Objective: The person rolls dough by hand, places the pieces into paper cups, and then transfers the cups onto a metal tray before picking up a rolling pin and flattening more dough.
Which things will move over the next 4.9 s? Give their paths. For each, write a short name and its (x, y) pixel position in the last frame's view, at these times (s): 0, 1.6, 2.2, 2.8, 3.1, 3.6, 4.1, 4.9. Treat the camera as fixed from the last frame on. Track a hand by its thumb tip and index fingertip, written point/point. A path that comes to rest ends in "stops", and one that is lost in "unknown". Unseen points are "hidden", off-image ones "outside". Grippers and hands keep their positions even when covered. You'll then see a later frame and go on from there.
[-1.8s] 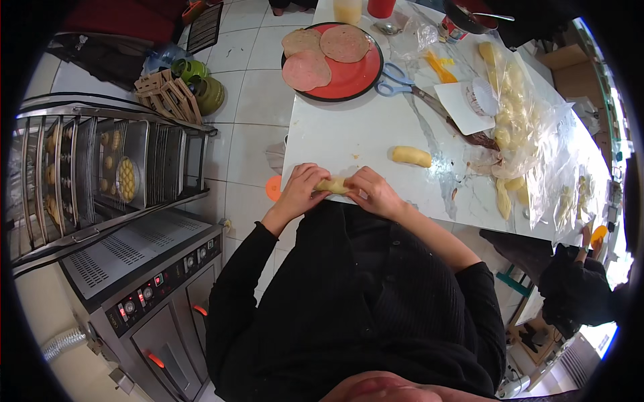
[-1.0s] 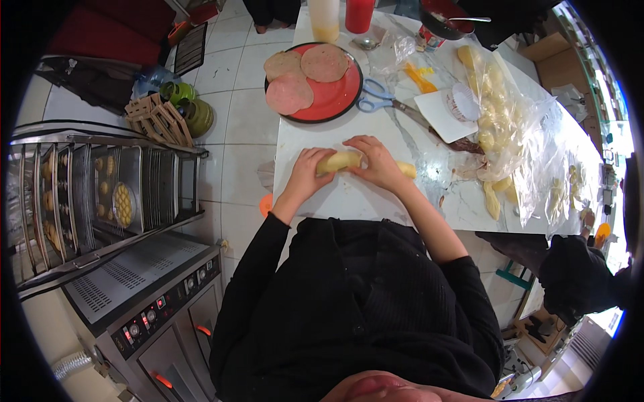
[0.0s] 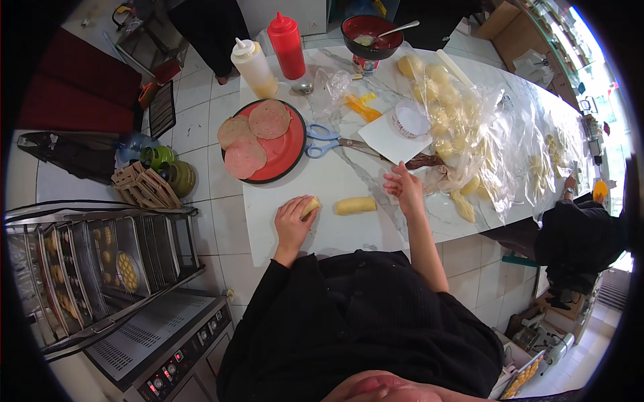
yellow dough roll: (355, 205) (342, 204) (342, 207) (342, 204) (349, 203) (349, 205) (358, 200) (354, 199)
white plastic dough scraper: (392, 138) (371, 214) (355, 214) (361, 199) (365, 210) (354, 208) (378, 206) (385, 198)
left hand: (317, 214)/(311, 198) (345, 215)/(347, 195) (348, 215)/(348, 201) (346, 216)/(347, 198) (354, 213)/(354, 194) (353, 216)/(354, 201) (363, 212)/(363, 191) (360, 214)/(359, 191)
right hand: (400, 162)/(392, 170) (379, 210)/(392, 196) (363, 210)/(373, 193) (371, 191)/(382, 170) (377, 203)/(388, 185) (361, 203)/(368, 186) (389, 199)/(400, 179) (399, 184)/(407, 167)

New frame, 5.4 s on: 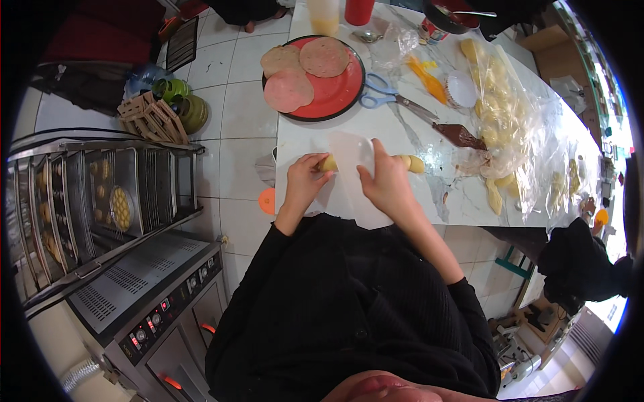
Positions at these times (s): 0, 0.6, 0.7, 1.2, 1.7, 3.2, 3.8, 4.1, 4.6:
yellow dough roll: (324, 164) (328, 166) (327, 166) (337, 160) (335, 162) (350, 157) (354, 157) (364, 162) (364, 162)
white plastic dough scraper: (354, 181) (328, 167) (327, 168) (348, 177) (339, 170) (464, 131) (409, 92) stops
stack of white paper cups: (461, 89) (461, 89) (461, 89) (461, 89) (461, 89) hidden (454, 89) (456, 78) (426, 120)
left hand: (331, 174)/(328, 153) (333, 172)/(331, 157) (332, 174)/(330, 158) (343, 166)/(339, 151) (343, 170)/(339, 153) (357, 164)/(354, 144) (339, 161)/(333, 139) (361, 136)/(348, 109) (424, 121)/(416, 92)
right hand: (367, 168)/(375, 146) (343, 167)/(345, 149) (343, 169)/(347, 152) (363, 168)/(374, 144) (354, 164)/(360, 142) (479, 133)/(481, 125) (434, 95)/(436, 95) (445, 90)/(445, 87) (418, 144)/(412, 135)

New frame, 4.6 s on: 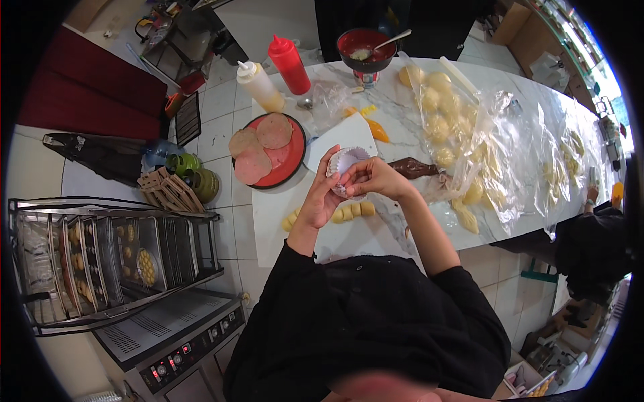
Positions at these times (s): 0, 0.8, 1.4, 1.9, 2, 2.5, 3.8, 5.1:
stack of white paper cups: (348, 169) (351, 177) (337, 159) (330, 159) stops
white fluted paper cup: hidden hidden (322, 159) (310, 197) (303, 202) (284, 212) (325, 223) (328, 221)
spiral dough slice: hidden hidden hidden hidden hidden (341, 206) (323, 234) (324, 230)
left hand: (338, 172)/(337, 147) (344, 185)/(344, 150) (320, 173)/(306, 157) (306, 207)/(297, 184) (295, 215)/(286, 193) (276, 222)/(265, 203) (309, 219)/(312, 205) (332, 235)/(314, 198)
right hand: (349, 192)/(344, 185) (352, 188)/(351, 187) (356, 177)/(355, 167) (326, 209)/(324, 204) (329, 206)/(329, 200) (344, 213)/(340, 203) (338, 228)/(322, 215) (338, 219)/(325, 212)

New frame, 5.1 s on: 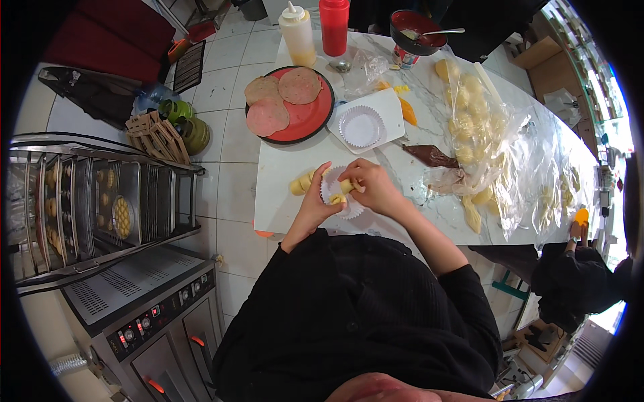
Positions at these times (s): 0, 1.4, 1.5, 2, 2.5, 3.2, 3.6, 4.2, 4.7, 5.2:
spiral dough slice: (346, 186) (330, 181) (331, 181) (329, 179) (338, 183) (340, 183) (342, 186) (341, 184) stops
spiral dough slice: hidden (373, 183) (373, 184) (378, 178) (351, 193) (355, 196) (358, 201) (357, 196) (354, 195) (352, 193)
right hand: (355, 191)/(344, 181) (379, 190)/(374, 172) (377, 193)/(374, 177) (375, 189)/(373, 172) (356, 199)/(349, 188) (357, 203)/(353, 187) (363, 201)/(351, 195) (365, 201)/(359, 193) (360, 203)/(354, 187) (353, 201)/(351, 186)

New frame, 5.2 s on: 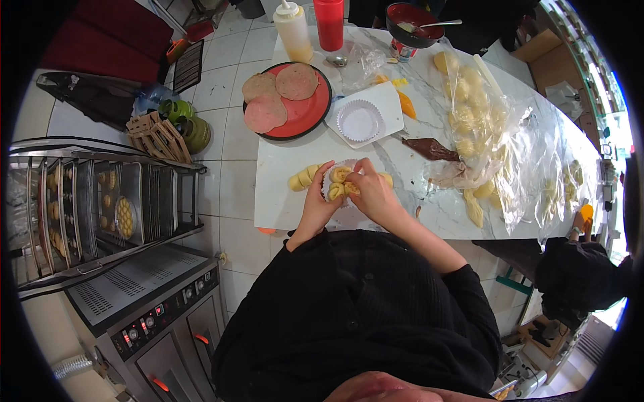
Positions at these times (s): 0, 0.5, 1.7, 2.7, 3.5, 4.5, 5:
white fluted paper cup: (343, 184) (337, 186) (358, 192) (369, 196) (364, 196) (362, 195) (356, 195)
spiral dough slice: (340, 175) (332, 177) (355, 181) hidden hidden hidden (355, 186)
spiral dough slice: (351, 188) (344, 190) (359, 197) hidden hidden hidden (356, 200)
spiral dough slice: (386, 180) (385, 179) (370, 186) (374, 196) stops
left hand: (343, 199)/(335, 163) (335, 203)/(326, 168) (364, 200)/(354, 169) (364, 211)/(367, 188) (359, 210)/(363, 192) (358, 208)/(364, 186) (333, 144)/(328, 127)
right hand: (353, 196)/(350, 181) (374, 190)/(371, 170) (376, 194)/(371, 182) (383, 201)/(375, 190) (378, 201)/(372, 194) (378, 196)/(372, 182) (350, 141)/(348, 133)

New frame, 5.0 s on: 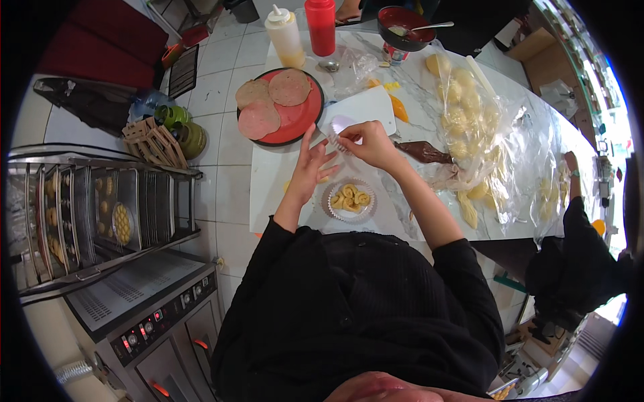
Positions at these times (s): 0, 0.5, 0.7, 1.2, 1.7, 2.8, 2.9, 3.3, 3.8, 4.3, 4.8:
stack of white paper cups: (340, 132) (360, 151) (359, 144) (369, 113) (359, 122) stops
white fluted paper cup: hidden hidden hidden (358, 123) (309, 163) (300, 194) (299, 196) (292, 205) (281, 216) (293, 213) (294, 220)
spiral dough slice: hidden hidden hidden hidden hidden (297, 204) (295, 207) (286, 223) (280, 226) (289, 221) (293, 228)
spiral dough slice: hidden hidden hidden hidden hidden hidden hidden hidden (312, 176) (295, 198) (290, 216)
left hand: (325, 149)/(320, 133) (356, 162)/(353, 128) (350, 157)/(349, 124) (352, 126)/(350, 119) (284, 159)/(300, 140) (280, 188)/(298, 178) (278, 189)/(299, 183) (272, 201)/(294, 196) (261, 215)/(276, 205) (273, 209)/(287, 201) (283, 214)/(287, 200)
right hand: (342, 146)/(340, 138) (355, 169)/(348, 162) (354, 152)/(352, 148) (370, 124)/(370, 122) (324, 176)/(313, 166) (304, 210)/(292, 195) (301, 213)/(288, 200) (291, 231)/(282, 224) (315, 182)/(310, 167) (304, 204)/(291, 189) (301, 218)/(279, 207)

